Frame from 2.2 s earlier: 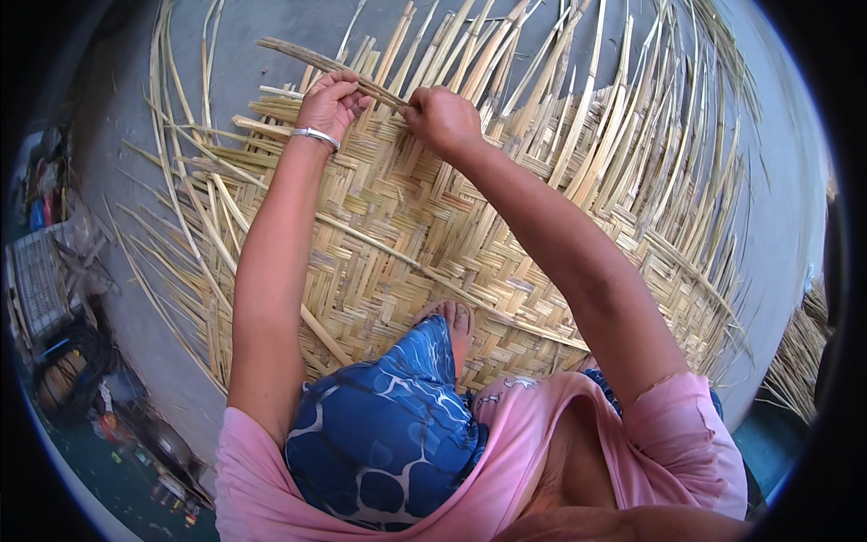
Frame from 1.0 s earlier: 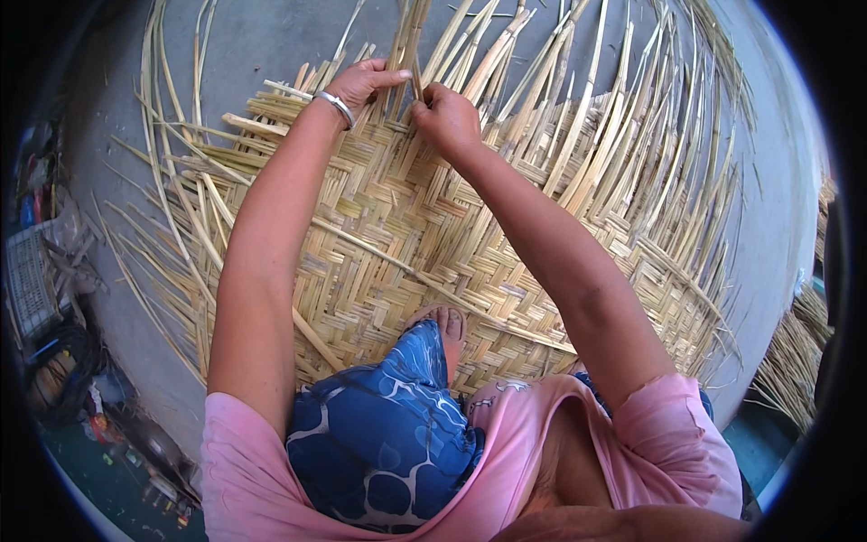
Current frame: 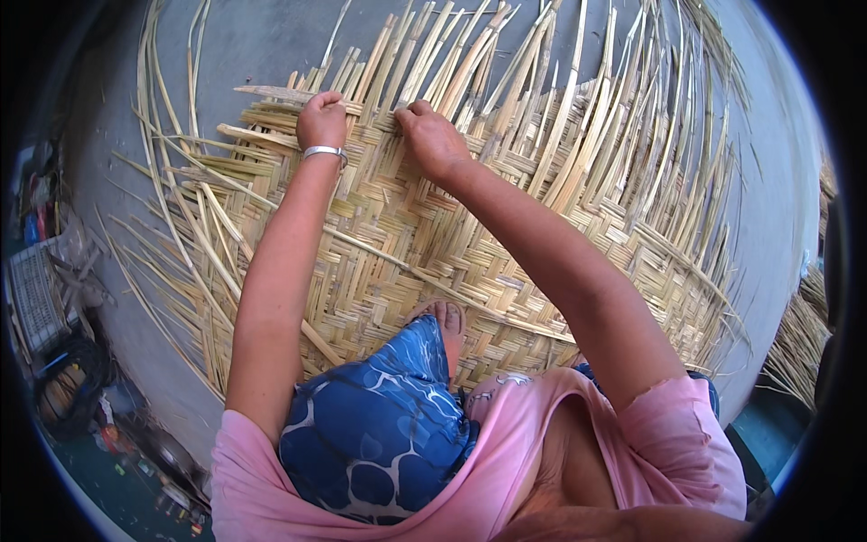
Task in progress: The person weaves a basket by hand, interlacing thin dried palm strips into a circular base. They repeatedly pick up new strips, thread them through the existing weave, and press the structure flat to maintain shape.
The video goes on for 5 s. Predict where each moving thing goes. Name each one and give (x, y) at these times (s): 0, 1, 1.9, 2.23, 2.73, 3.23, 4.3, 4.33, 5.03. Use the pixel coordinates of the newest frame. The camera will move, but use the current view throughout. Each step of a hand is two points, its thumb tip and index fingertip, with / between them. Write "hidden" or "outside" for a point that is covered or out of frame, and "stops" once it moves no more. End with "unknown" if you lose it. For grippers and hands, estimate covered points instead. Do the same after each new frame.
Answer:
long flat dried palm strip: hidden (684, 264) (752, 321) (747, 359) (751, 361) (755, 367) (709, 266) (708, 271) (685, 261)
long tapered dried palm strip: hidden hidden hidden hidden hidden hidden (746, 365) (743, 366) (716, 349)
left hand: (340, 103)/(339, 95) (388, 130)/(390, 107) (746, 323)/(740, 315) (739, 341)/(732, 342) (744, 337)/(736, 339) (743, 329)/(737, 332) (761, 322)/(756, 312) (761, 323)/(757, 308) (648, 239)/(639, 228)
right hand: (411, 131)/(403, 115) (701, 310)/(699, 305) (753, 331)/(754, 320) (750, 363)/(751, 354) (754, 364)/(755, 359) (756, 371)/(758, 365) (748, 374)/(751, 369) (745, 370)/(748, 364) (673, 283)/(660, 279)

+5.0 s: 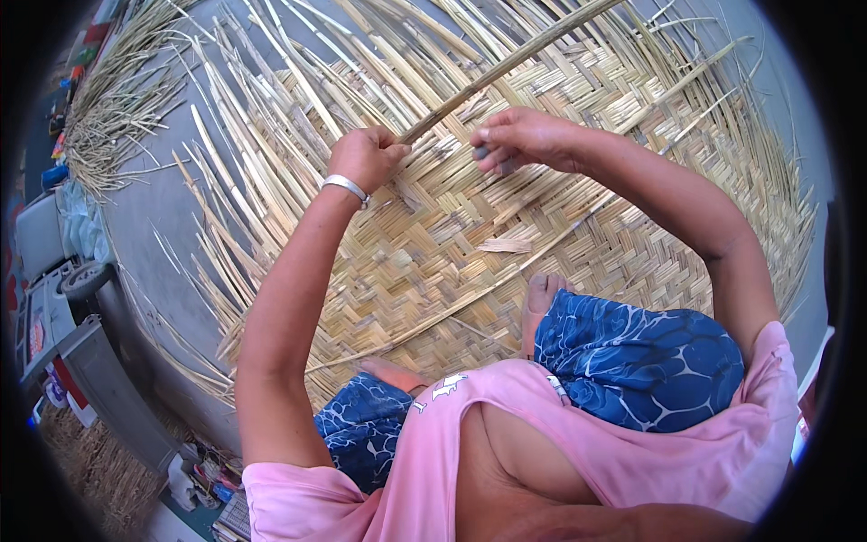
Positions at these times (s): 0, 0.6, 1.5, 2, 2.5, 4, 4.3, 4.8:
long flat dried palm strip: (501, 68) (402, 80) (437, 32) (520, 70) (539, 45) (466, 54) (463, 60) (471, 63)
left hand: (406, 150)/(393, 154) (365, 141)/(361, 151) (393, 139)/(391, 140) (400, 147)/(396, 150) (472, 104)/(454, 97) (436, 90)/(433, 107) (434, 91)/(431, 108) (445, 88)/(442, 96)
right hand: (481, 133)/(477, 144) (366, 57)/(361, 48) (413, 74)/(405, 61) (471, 102)/(460, 94) (515, 66)/(506, 64) (427, 43)/(435, 42) (425, 56)/(433, 44) (425, 48)/(425, 47)

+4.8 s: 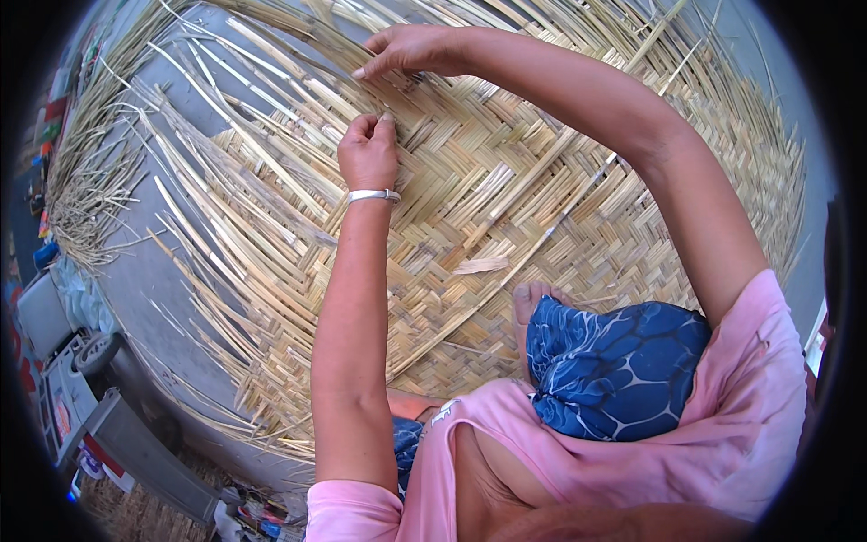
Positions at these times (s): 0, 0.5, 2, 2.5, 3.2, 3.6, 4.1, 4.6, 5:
long flat dried palm strip: (409, 81) (454, 68) (420, 59) (419, 57) (424, 57) (424, 57) (420, 57) (419, 57) (411, 60)
left hand: (388, 114)/(388, 122) (394, 125)/(392, 121) (433, 63)/(425, 83) (431, 63)/(424, 83) (435, 62)/(429, 82) (434, 64)/(429, 81) (430, 63)/(426, 83) (431, 63)/(426, 83) (423, 64)/(423, 86)
right hand: (355, 81)/(358, 76) (460, 55)/(456, 49) (442, 28)/(442, 18) (445, 34)/(451, 22) (455, 27)/(468, 22) (462, 32)/(457, 17) (454, 10)/(445, 7) (457, 20)/(442, 13) (432, 40)/(434, 29)

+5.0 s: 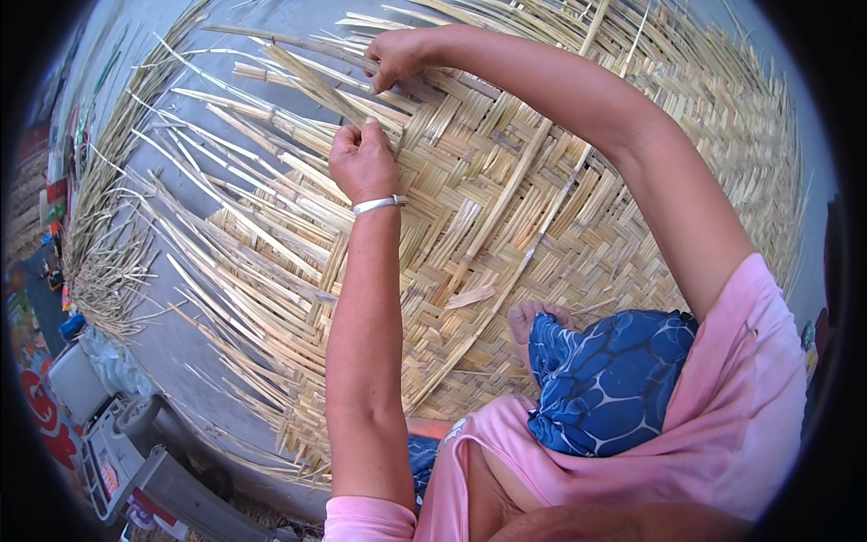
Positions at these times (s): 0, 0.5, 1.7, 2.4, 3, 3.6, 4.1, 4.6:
long flat dried palm strip: (359, 119) (364, 117) (426, 72) (446, 48) (406, 54) (406, 64) (420, 75) (443, 84)
left hand: (371, 120)/(376, 141) (376, 118)/(377, 135) (402, 133)/(403, 130) (444, 61)/(427, 69) (416, 60)/(411, 69) (419, 56)/(415, 68) (416, 76)/(405, 64) (445, 96)/(434, 93)
right hand: (376, 90)/(377, 77) (377, 97)/(380, 87) (424, 38)/(422, 32) (450, 27)/(440, 24) (381, 12)/(388, 22) (403, 30)/(400, 30) (414, 34)/(409, 35) (412, 41)/(409, 28)

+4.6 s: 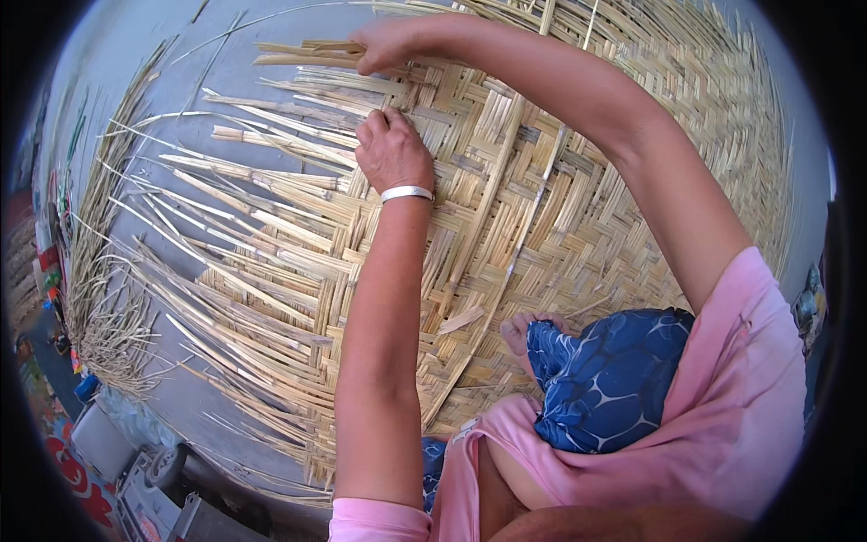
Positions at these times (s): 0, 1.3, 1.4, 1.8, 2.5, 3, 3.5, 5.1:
long tapered dried palm strip: (512, 135) (474, 182) (471, 168) (417, 192) (312, 368) (273, 364) (334, 292) (280, 321)
left hand: (404, 118)/(394, 117) (440, 310)/(452, 306) (439, 313)/(451, 310) (468, 305)/(470, 310) (276, 358)/(275, 338) (251, 362)/(252, 342) (267, 359)/(274, 353) (246, 329)/(269, 312)
right hand: (362, 67)/(357, 53) (479, 121)/(480, 120) (473, 122)/(474, 123) (398, 133)/(398, 130) (362, 339)/(371, 330) (320, 331)/(340, 330) (309, 268)/(319, 265) (282, 311)/(287, 312)

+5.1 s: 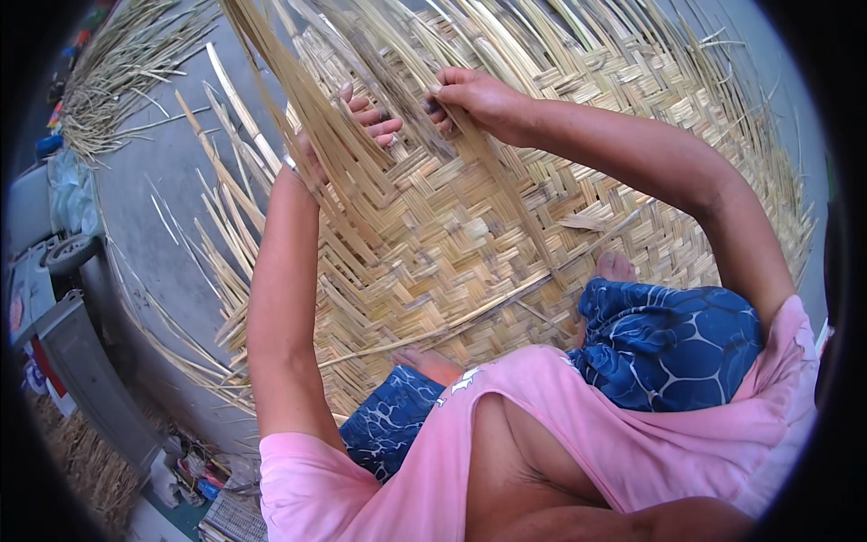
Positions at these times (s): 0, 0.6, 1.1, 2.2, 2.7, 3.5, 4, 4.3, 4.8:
long tapered dried palm strip: (436, 92) (433, 85) (428, 80) (424, 120) (438, 105) (447, 109) (415, 133) (422, 136) (425, 136)
left hand: (347, 89)/(376, 99) (373, 77)/(375, 77) (351, 75)/(377, 77) (315, 194)/(320, 197) (312, 194)/(305, 195) (320, 204)/(316, 218) (328, 203)/(320, 214) (333, 213)/(323, 220) (457, 200)/(451, 164)
right hand: (433, 91)/(429, 99) (432, 88)/(429, 98) (432, 92)/(425, 91) (475, 95)/(471, 98) (448, 106)/(466, 98) (471, 92)/(492, 84) (433, 122)/(440, 111) (439, 128)/(442, 115) (407, 100)/(401, 89)

